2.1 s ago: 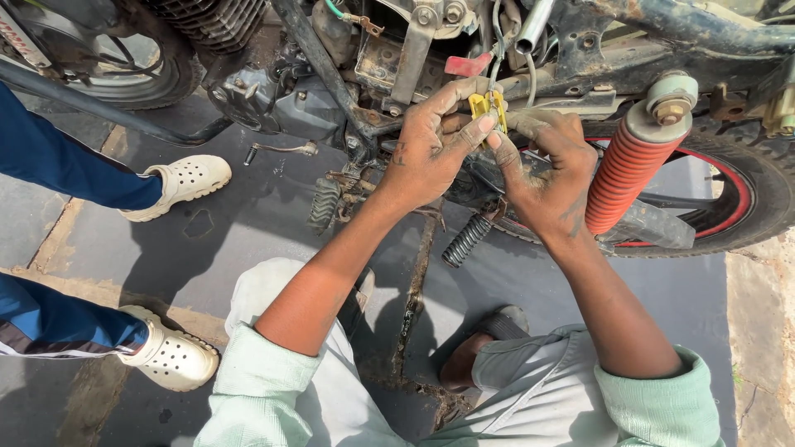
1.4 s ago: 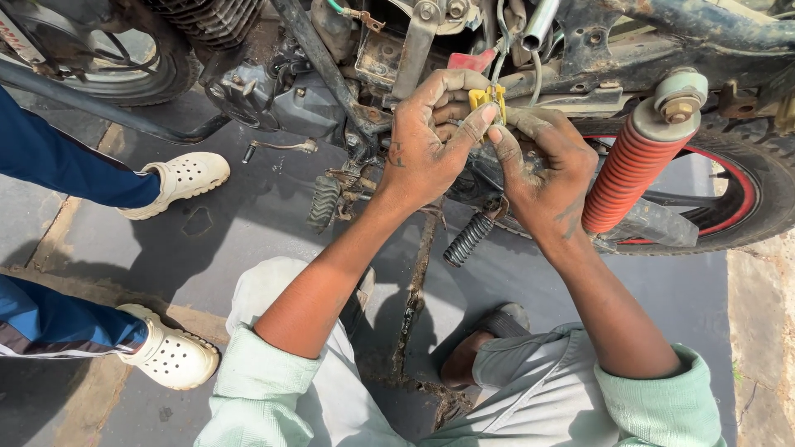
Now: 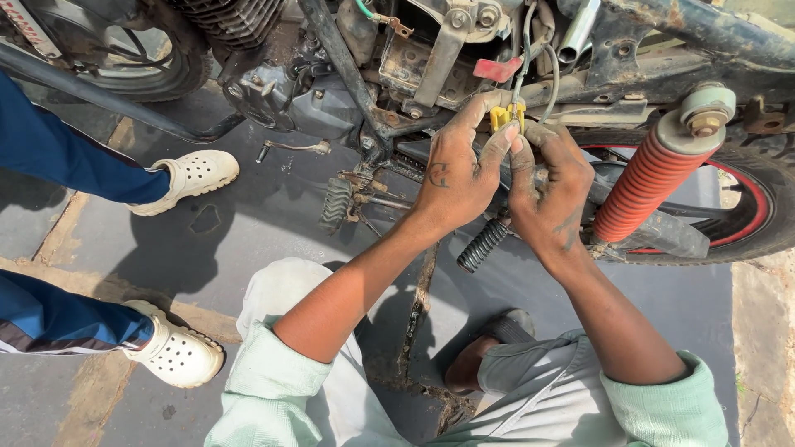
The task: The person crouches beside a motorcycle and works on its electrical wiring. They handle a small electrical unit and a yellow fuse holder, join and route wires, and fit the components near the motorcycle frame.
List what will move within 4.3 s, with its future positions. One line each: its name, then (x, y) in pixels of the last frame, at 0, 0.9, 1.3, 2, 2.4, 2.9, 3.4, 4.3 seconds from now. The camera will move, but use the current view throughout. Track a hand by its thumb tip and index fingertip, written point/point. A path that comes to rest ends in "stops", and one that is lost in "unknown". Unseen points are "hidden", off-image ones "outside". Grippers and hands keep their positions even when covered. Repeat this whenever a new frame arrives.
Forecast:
left hand: (513, 131)/(511, 108) (509, 131)/(509, 105) (505, 127)/(505, 103) (520, 136)/(525, 111) (517, 128)/(527, 110) (510, 121)/(518, 99) (507, 98)/(514, 90) (521, 101)/(527, 100)
right hand: (515, 140)/(517, 125) (512, 141)/(512, 123) (508, 140)/(510, 123) (534, 89)/(525, 91) (536, 86)/(526, 90) (527, 122)/(528, 93) (507, 130)/(512, 115) (536, 127)/(515, 114)

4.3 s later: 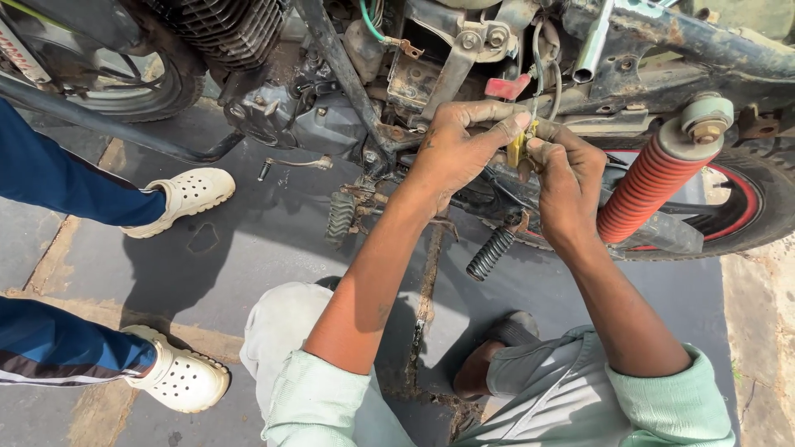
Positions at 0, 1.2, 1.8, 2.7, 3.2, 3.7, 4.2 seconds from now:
yellow fuse holder: (520, 142) (511, 140) (504, 128) (506, 127) (497, 123) stops
left hand: (526, 121)/(529, 119) (514, 117)/(525, 122) (518, 137)/(524, 112) (511, 138)/(514, 120) (509, 124)/(512, 132) (509, 124)/(518, 129) (512, 130)/(508, 133)
right hand: (539, 144)/(518, 132) (537, 126)/(512, 134) (545, 122)/(536, 97) (542, 104)/(531, 100) (528, 105)/(520, 93) (530, 107)/(523, 100) (529, 115)/(525, 100)

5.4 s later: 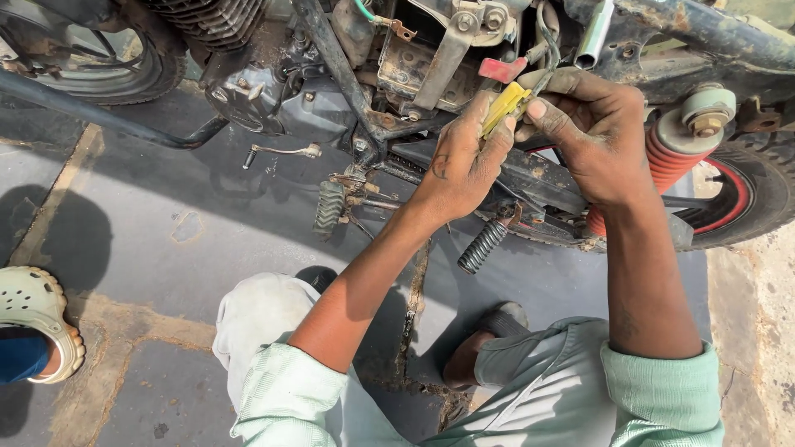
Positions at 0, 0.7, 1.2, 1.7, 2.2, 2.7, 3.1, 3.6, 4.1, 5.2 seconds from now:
yellow fuse holder: (504, 108) (509, 107) (523, 115) (519, 112) (518, 116) (518, 120) (518, 130) (515, 123) (511, 123) (507, 124)
left hand: (511, 120)/(515, 114) (513, 120)/(517, 114) (519, 157)/(533, 127) (530, 133)/(531, 119) (530, 139)/(528, 124) (528, 144)/(534, 122) (527, 173)/(535, 127) (497, 138)/(523, 124) (496, 146)/(513, 116) (499, 150)/(510, 118)
right hand: (528, 108)/(523, 89) (526, 117)/(524, 99) (557, 95)/(541, 101) (562, 94)/(542, 100) (554, 98)/(542, 99) (562, 101)/(549, 105) (550, 86)/(537, 89) (542, 120)/(545, 105) (523, 150)/(533, 130) (495, 156)/(514, 126)

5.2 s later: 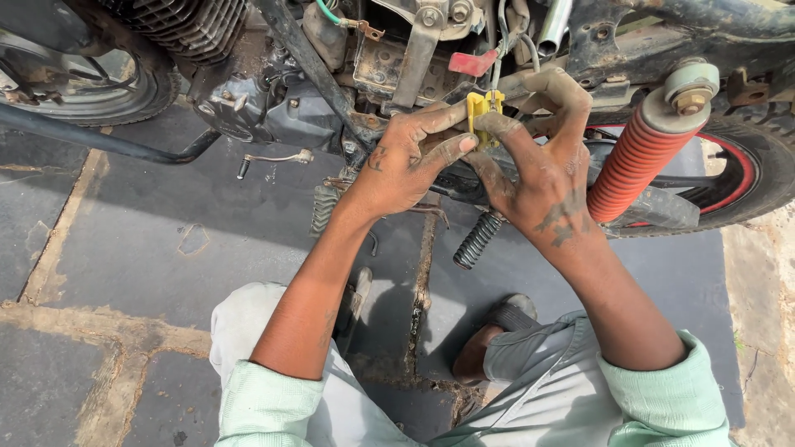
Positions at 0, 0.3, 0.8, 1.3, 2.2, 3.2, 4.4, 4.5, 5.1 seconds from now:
left hand: (476, 145)/(487, 111) (474, 147)/(482, 115) (473, 148)/(484, 109) (475, 143)/(486, 108) (480, 149)/(486, 110) (487, 142)/(480, 116) (477, 120)/(492, 92) (475, 118)/(490, 90) (471, 115)/(487, 92)
right hand: (475, 151)/(489, 119) (465, 158)/(480, 121) (459, 160)/(489, 130) (470, 155)/(481, 148) (486, 147)/(516, 149) (475, 155)/(487, 120) (474, 146)/(489, 120) stops

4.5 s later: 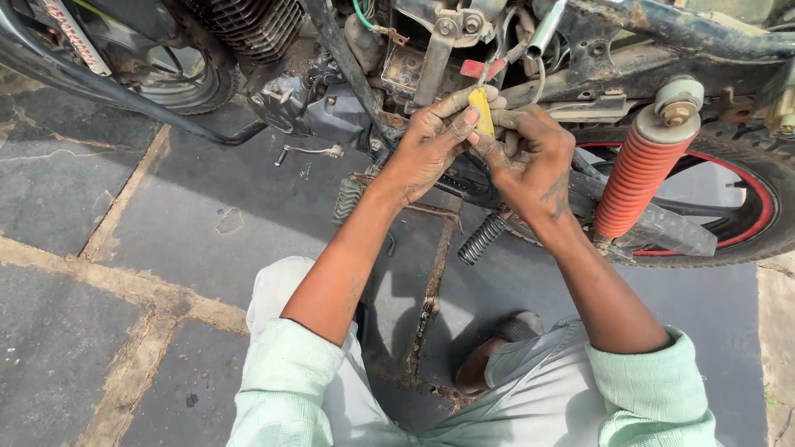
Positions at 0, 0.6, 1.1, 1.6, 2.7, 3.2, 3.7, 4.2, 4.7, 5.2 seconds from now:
yellow fuse holder: (481, 112) (476, 104) (472, 94) (472, 92) (484, 86) (484, 82) (457, 78) outside (450, 56) (460, 68)
grey wiring harness with connector: (532, 60) (532, 60) (532, 60) (532, 60) (532, 60) (532, 60) (532, 60) (532, 60) (532, 60) (513, 77)
left hand: (474, 114)/(492, 93) (472, 112)/(489, 95) (462, 101)/(482, 77) (471, 100)/(484, 84) (482, 117)/(497, 72) (475, 122)/(493, 69) (460, 111)/(465, 65) (436, 37)/outside (467, 73)/(439, 76) (513, 110)/(518, 97)
right hand: (471, 138)/(485, 115) (470, 136)/(484, 115) (471, 126)/(486, 104) (477, 124)/(490, 99) (488, 116)/(476, 107) (484, 116)/(474, 109) (464, 107)/(462, 93) (513, 85)/(538, 54) (529, 76)/(549, 66) (506, 89)/(522, 93)

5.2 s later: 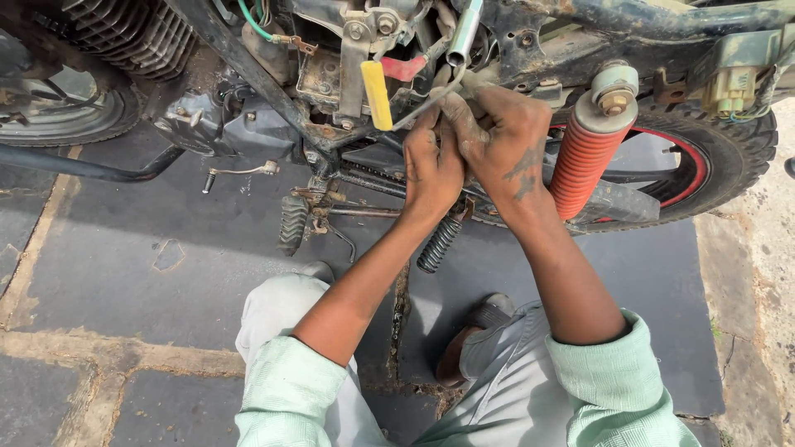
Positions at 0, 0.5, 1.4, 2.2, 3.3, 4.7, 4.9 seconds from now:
yellow fuse holder: (376, 94) (376, 94) (376, 94) (376, 94) (398, 112) (321, 50) (321, 50)
grey wiring harness with connector: (456, 77) (465, 76) (458, 71) (461, 72) (449, 58) (449, 47) (462, 60)
left hand: (460, 111)/(465, 94) (474, 89)/(472, 60) (450, 88)/(472, 106) (433, 100)/(465, 95) (462, 96)/(471, 81) (467, 84)/(469, 63) (496, 102)/(480, 71)
right hand: (449, 91)/(468, 93) (479, 82)/(486, 66) (467, 88)/(482, 86) (462, 93)/(483, 76) (440, 99)/(445, 76) (441, 85)/(443, 71) (472, 85)/(493, 46)

